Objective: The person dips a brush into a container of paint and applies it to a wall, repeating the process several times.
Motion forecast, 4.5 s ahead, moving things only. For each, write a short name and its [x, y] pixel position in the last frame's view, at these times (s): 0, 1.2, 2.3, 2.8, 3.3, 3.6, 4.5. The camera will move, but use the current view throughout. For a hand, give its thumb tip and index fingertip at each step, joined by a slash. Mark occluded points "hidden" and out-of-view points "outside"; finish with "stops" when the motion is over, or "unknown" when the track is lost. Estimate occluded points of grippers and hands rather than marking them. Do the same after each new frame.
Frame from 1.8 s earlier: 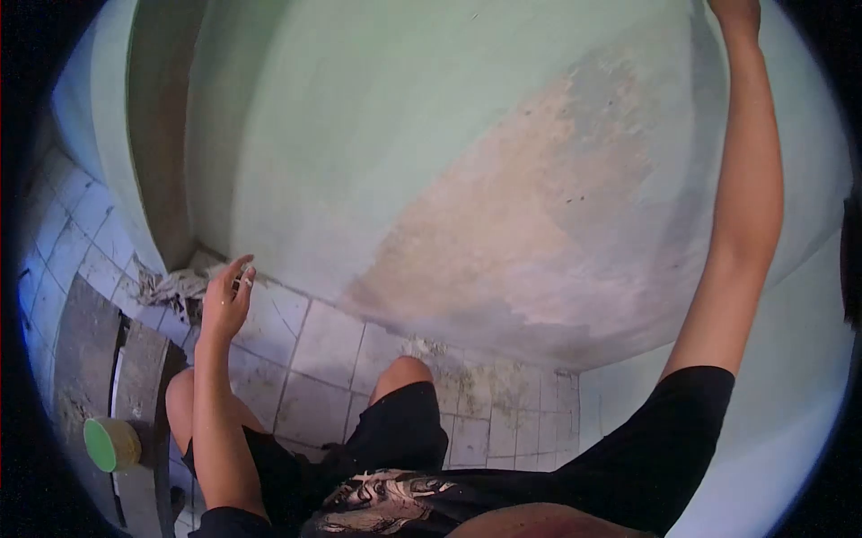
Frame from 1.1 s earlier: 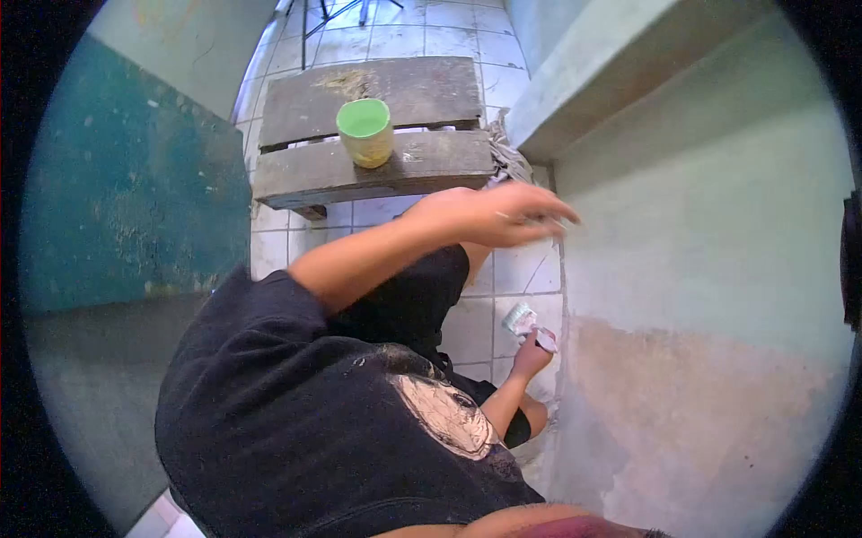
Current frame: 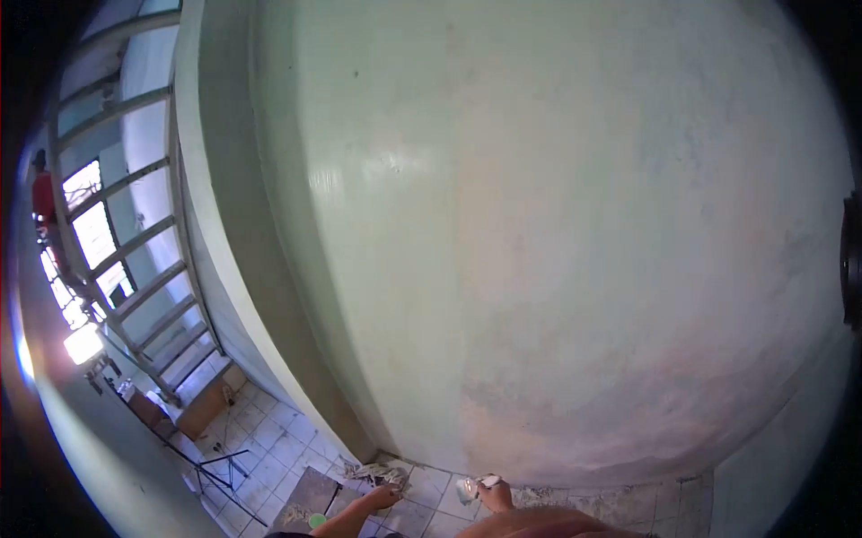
white paintbrush: [475, 487] [554, 499] outside outside outside outside outside
left hand: [401, 495]/[399, 492] outside outside outside/[381, 535] outside outside outside/[428, 536]
right hand: [477, 483]/[483, 479] [560, 495]/[561, 493] [448, 536]/[455, 534] outside outside outside outside

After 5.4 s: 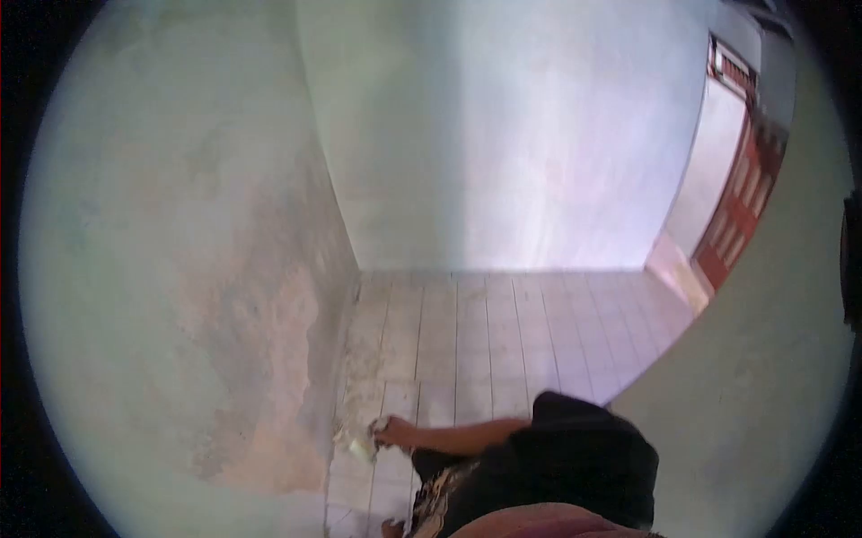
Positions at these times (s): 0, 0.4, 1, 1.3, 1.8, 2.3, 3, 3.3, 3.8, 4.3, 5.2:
white paintbrush: [365, 441] [367, 445] [370, 452] [375, 481] [370, 525] outside outside outside outside outside outside

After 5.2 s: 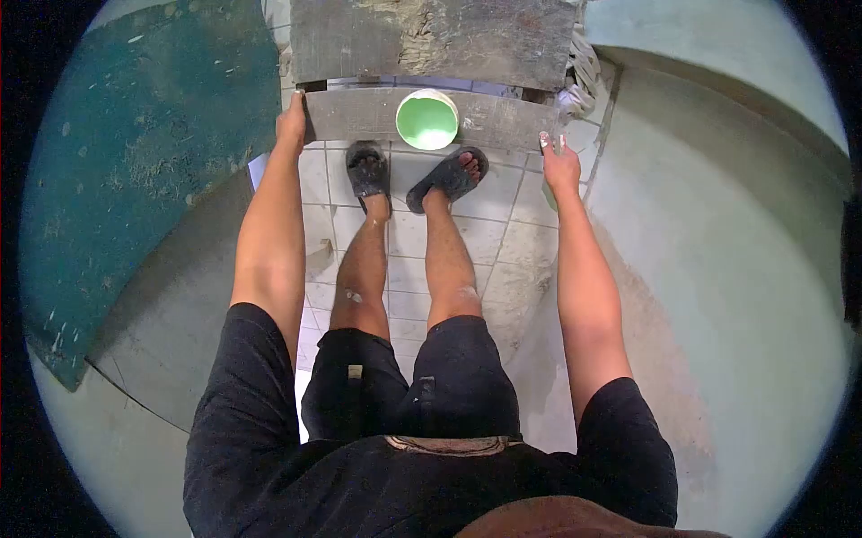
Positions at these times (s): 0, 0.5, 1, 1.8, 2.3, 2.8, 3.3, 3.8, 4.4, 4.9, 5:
white paintbrush: [550, 172] [544, 182] [519, 232] [527, 270] [535, 271] [598, 211] [613, 111] [556, 102] [541, 101] stops
small green paint cup: [427, 120] [432, 170] [432, 175] [463, 170] [543, 71] [535, 82] stops
wooden step stool: [431, 67] [431, 103] stops
left hand: [298, 92]/[298, 115] [308, 130]/[312, 147] [389, 135]/[387, 114] [455, 160]/[459, 150] [525, 65]/[518, 58] [522, 73]/[510, 63] [495, 59]/[499, 60] [477, 59]/[487, 65] [488, 58]/[500, 68] stops
right hand: [543, 137]/[557, 141] [539, 174]/[554, 178] [519, 211]/[542, 204] [533, 237]/[542, 231] [542, 237]/[549, 235] [608, 218]/[602, 213] [634, 140]/[638, 117] [577, 125]/[561, 108] [554, 115]/[542, 95] stops

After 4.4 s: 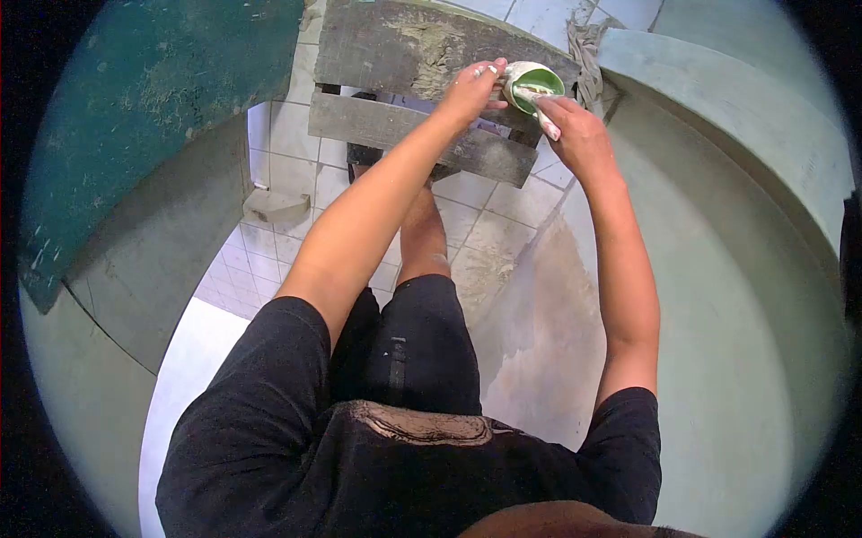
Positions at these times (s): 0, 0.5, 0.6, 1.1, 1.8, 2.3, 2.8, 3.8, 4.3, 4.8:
white paintbrush: [539, 108] [537, 107] [537, 109] [540, 111] [565, 106] [564, 106] [554, 105] [579, 123] [571, 123] [562, 123]
left hand: [503, 62]/[510, 72] [501, 63]/[508, 72] [501, 64]/[508, 73] [500, 63]/[507, 73] [511, 67]/[514, 74] [518, 70]/[520, 77] [510, 68]/[513, 73] [517, 61]/[519, 75] [494, 63]/[500, 77] [481, 58]/[491, 74]
right hand: [547, 121]/[540, 102] [543, 119]/[538, 101] [543, 118]/[540, 100] [546, 122]/[543, 102] [575, 108]/[572, 105] [582, 114]/[575, 109] [565, 109]/[564, 106] [586, 136]/[592, 131] [595, 155]/[589, 145] [584, 157]/[572, 145]

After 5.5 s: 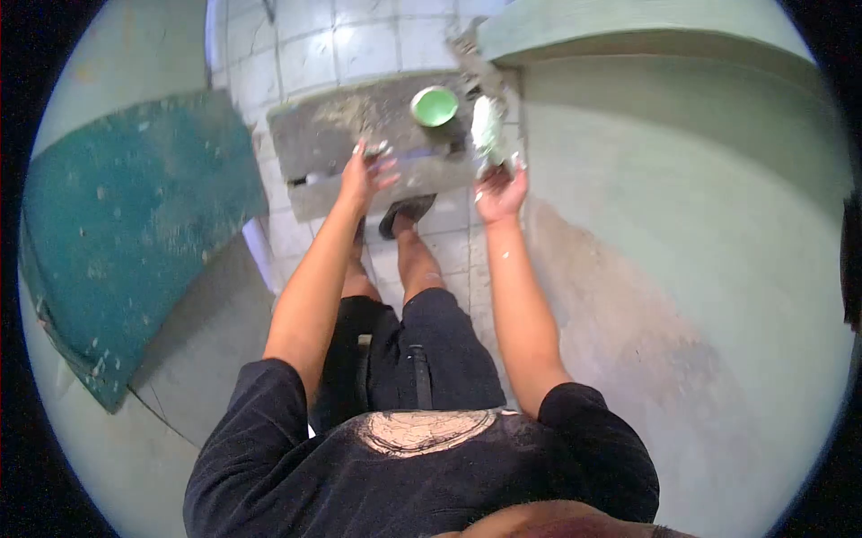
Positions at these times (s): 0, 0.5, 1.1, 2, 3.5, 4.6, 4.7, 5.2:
white paintbrush: [489, 139] [534, 304] [528, 398] outside hidden hidden hidden hidden
left hand: [362, 140]/[379, 146] [331, 164]/[354, 189] [498, 294]/[503, 302] [722, 530]/[725, 498] unknown
right hand: [519, 160]/[506, 154] [537, 331]/[529, 328] [513, 404]/[514, 398] outside unknown

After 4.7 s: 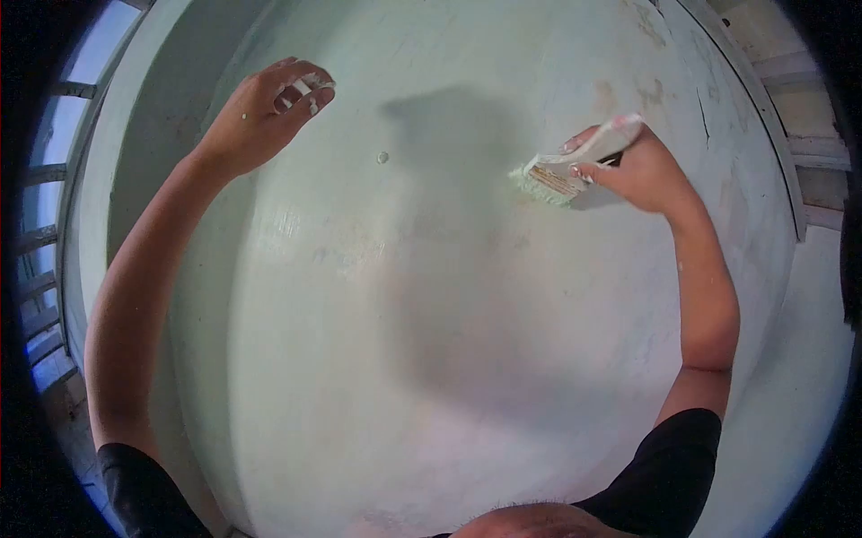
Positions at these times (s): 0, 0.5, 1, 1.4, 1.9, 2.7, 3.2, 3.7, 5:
white paintbrush: [576, 165] [609, 28] [562, 219] [591, 106] [581, 231] [651, 154] outside [613, 139] [656, 116]
left hand: [319, 92]/[322, 85] [323, 94]/[323, 90] [313, 109]/[320, 104] [305, 111]/[311, 106] [312, 104]/[316, 101] [320, 124]/[320, 126] [268, 195]/[267, 202] [201, 299]/[210, 296] [320, 374]/[328, 372]
right hand: [583, 165]/[576, 145] [610, 42]/[615, 34] [572, 219]/[564, 199] [600, 129]/[591, 105] [587, 236]/[581, 215] [655, 170]/[653, 151] outside [624, 132]/[614, 116] [636, 116]/[637, 107]

